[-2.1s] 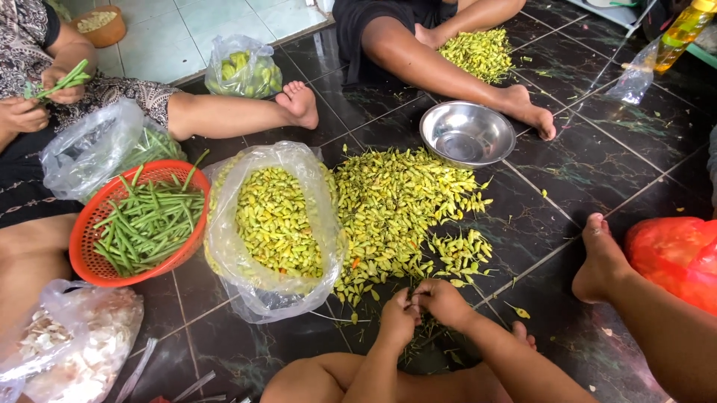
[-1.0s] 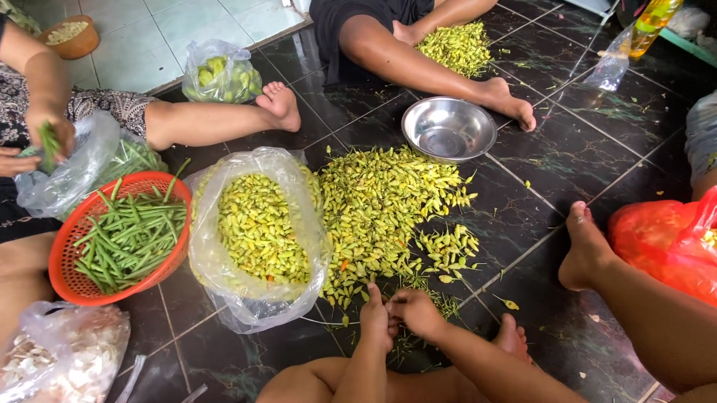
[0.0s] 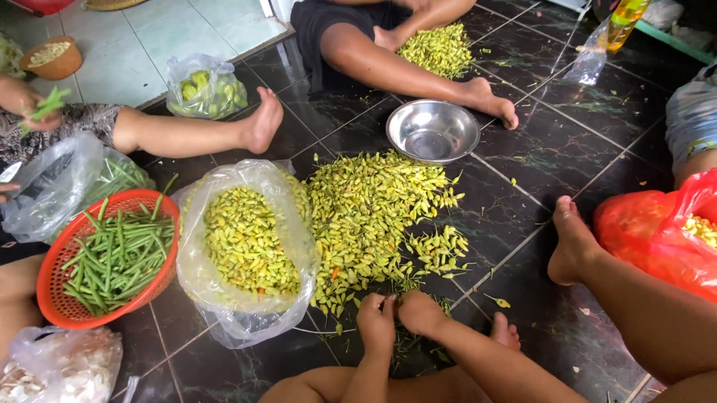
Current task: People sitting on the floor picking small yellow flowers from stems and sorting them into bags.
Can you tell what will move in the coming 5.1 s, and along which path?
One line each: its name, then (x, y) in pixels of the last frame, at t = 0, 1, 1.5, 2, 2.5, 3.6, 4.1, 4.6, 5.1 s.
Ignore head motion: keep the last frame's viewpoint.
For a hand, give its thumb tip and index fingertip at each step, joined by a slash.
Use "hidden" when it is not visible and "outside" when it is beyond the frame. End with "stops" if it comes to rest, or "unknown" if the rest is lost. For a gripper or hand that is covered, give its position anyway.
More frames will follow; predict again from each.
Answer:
handful of small yellow-green pods: hidden hidden (385, 320) (382, 316) (388, 320) (380, 307) (382, 311) (358, 300) hidden
left hand: (391, 296)/(389, 308) (377, 292)/(389, 314) (379, 288)/(389, 305) (368, 287)/(380, 312) (380, 285)/(393, 307) (374, 284)/(379, 292) (385, 287)/(384, 290) (358, 272)/(360, 265) (277, 237)/(234, 227)
right hand: (399, 306)/(407, 322) (390, 317)/(386, 321) (491, 291)/(488, 291) (383, 305)/(387, 319) (385, 309)/(386, 315) (387, 290)/(386, 297) (390, 290)/(390, 296) (406, 308)/(417, 317) (456, 259)/(458, 260)

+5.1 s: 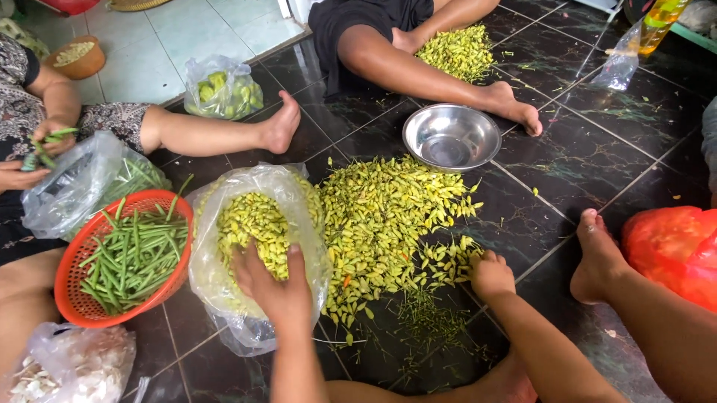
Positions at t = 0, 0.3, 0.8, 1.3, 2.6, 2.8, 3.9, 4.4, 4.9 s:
left hand: (293, 247)/(251, 235) (406, 301)/(391, 307) (392, 306)/(392, 315) (384, 299)/(403, 310) (371, 297)/(389, 305) (368, 299)/(392, 307) (381, 299)/(403, 309) (382, 296)/(395, 317) (374, 294)/(397, 307)
right hand: (475, 270)/(476, 272) (414, 310)/(415, 318) (461, 290)/(454, 285) (412, 308)/(408, 314) (454, 270)/(452, 266) (455, 282)/(452, 273) (464, 297)/(457, 290) (394, 317)/(399, 320) (456, 290)/(438, 283)

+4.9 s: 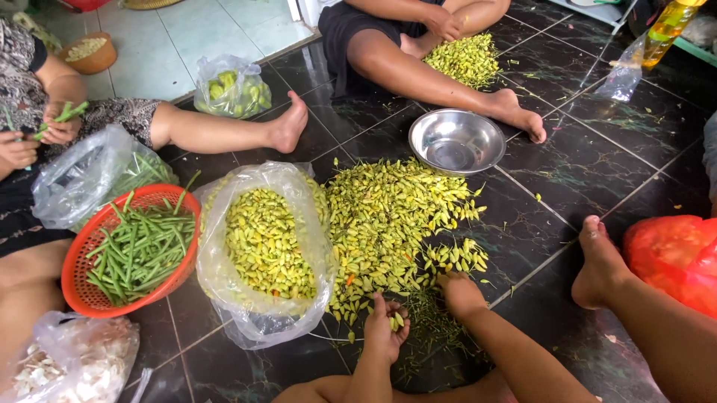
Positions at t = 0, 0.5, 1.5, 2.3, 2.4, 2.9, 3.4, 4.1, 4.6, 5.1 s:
left hand: (376, 292)/(398, 306) (364, 296)/(391, 305) (386, 297)/(393, 317) (386, 290)/(392, 315) (384, 291)/(394, 313) (390, 294)/(405, 311) (397, 295)/(401, 317) (404, 304)/(406, 302) (406, 305)/(408, 297) (400, 300)/(403, 293)
right hand: (457, 292)/(439, 284) (448, 291)/(429, 279) (414, 299)/(410, 312) (400, 315)/(398, 323) (410, 310)/(410, 317) (431, 299)/(429, 297) (417, 294)/(415, 293) (411, 315)/(409, 318) (451, 275)/(449, 278) (429, 289)/(429, 297)

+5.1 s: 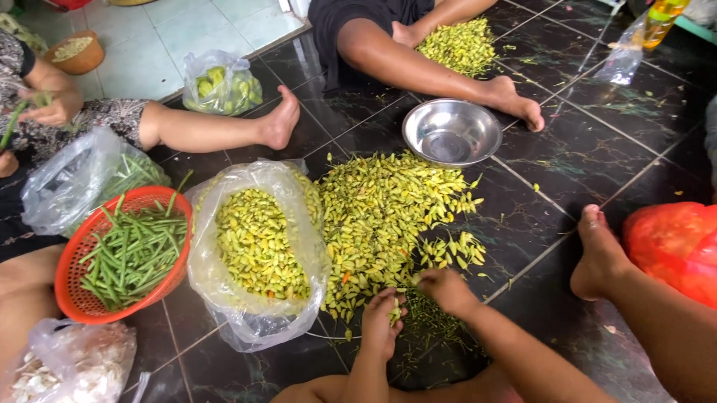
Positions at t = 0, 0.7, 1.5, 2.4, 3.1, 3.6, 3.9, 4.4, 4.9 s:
left hand: (393, 296)/(396, 289) (389, 291)/(399, 301) (404, 299)/(402, 306) (401, 300)/(401, 308) (401, 298)/(411, 299) (401, 292)/(402, 300) (397, 290)/(394, 302) (388, 290)/(390, 295) (382, 295)/(383, 300)
right hand: (421, 285)/(422, 293) (500, 285)/(488, 272) (419, 301)/(415, 305) (402, 297)/(406, 300) (481, 241)/(470, 240) (438, 265)/(437, 267) (403, 309)/(404, 311) (398, 294)/(398, 306) (399, 297)/(404, 308)

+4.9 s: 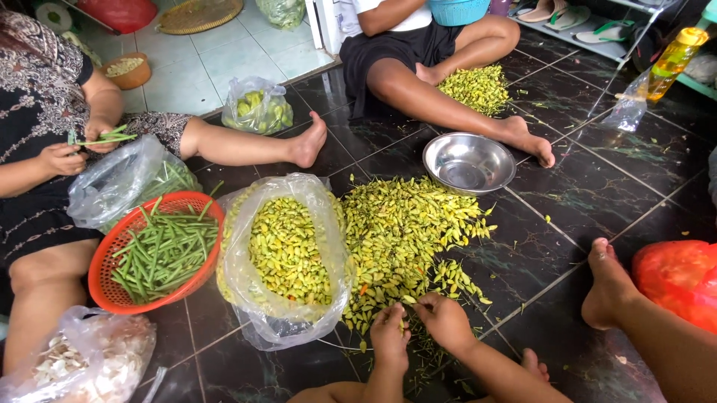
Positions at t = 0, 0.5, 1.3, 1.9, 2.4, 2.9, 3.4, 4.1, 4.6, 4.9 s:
handful of small yellow-green pods: (401, 325) (400, 328) (407, 324) (417, 332) (410, 326) hidden hidden hidden hidden hidden
left hand: (398, 304)/(399, 309) (401, 302)/(404, 307) (422, 324)/(415, 329) (426, 312)/(424, 313) (420, 306)/(420, 306) (307, 215)/(263, 221) (447, 327)/(443, 323) (401, 311)/(403, 312) (406, 305)/(411, 305) (422, 312)/(425, 313)
right hand: (416, 306)/(420, 317) (418, 304)/(418, 306) (430, 307)/(432, 309) (419, 301)/(411, 303) (442, 301)/(434, 297) (459, 285)/(456, 284) (461, 272)/(463, 284) (420, 316)/(424, 323) (474, 295)/(479, 292) (424, 322)/(427, 323)

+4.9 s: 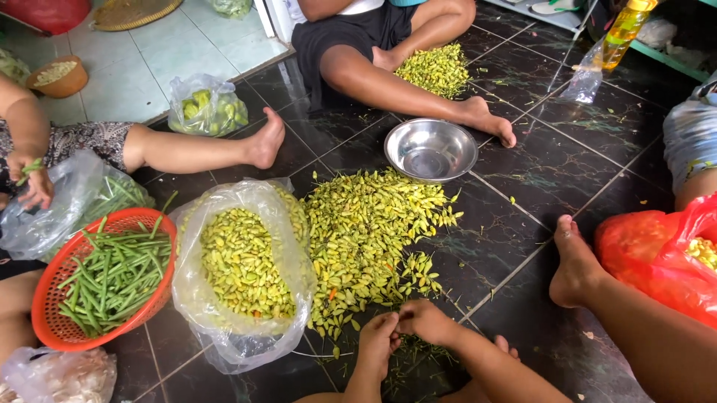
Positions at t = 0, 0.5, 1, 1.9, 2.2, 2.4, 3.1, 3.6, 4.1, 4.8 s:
left hand: (395, 316)/(399, 316) (384, 313)/(382, 305) (365, 310)/(362, 306) (376, 305)/(392, 323) (369, 306)/(388, 314) (373, 308)/(387, 316) (371, 306)/(384, 316) (383, 312)/(386, 316) (373, 307)/(385, 313) (368, 305)/(386, 320)
right hand: (397, 326)/(400, 327) (398, 320)/(393, 321) (390, 327)/(384, 329) (426, 286)/(429, 290) (429, 283)/(429, 281) (389, 319)/(389, 326) (439, 289)/(446, 290) (400, 318)/(400, 327) (422, 290)/(423, 290) (444, 300)/(417, 284)

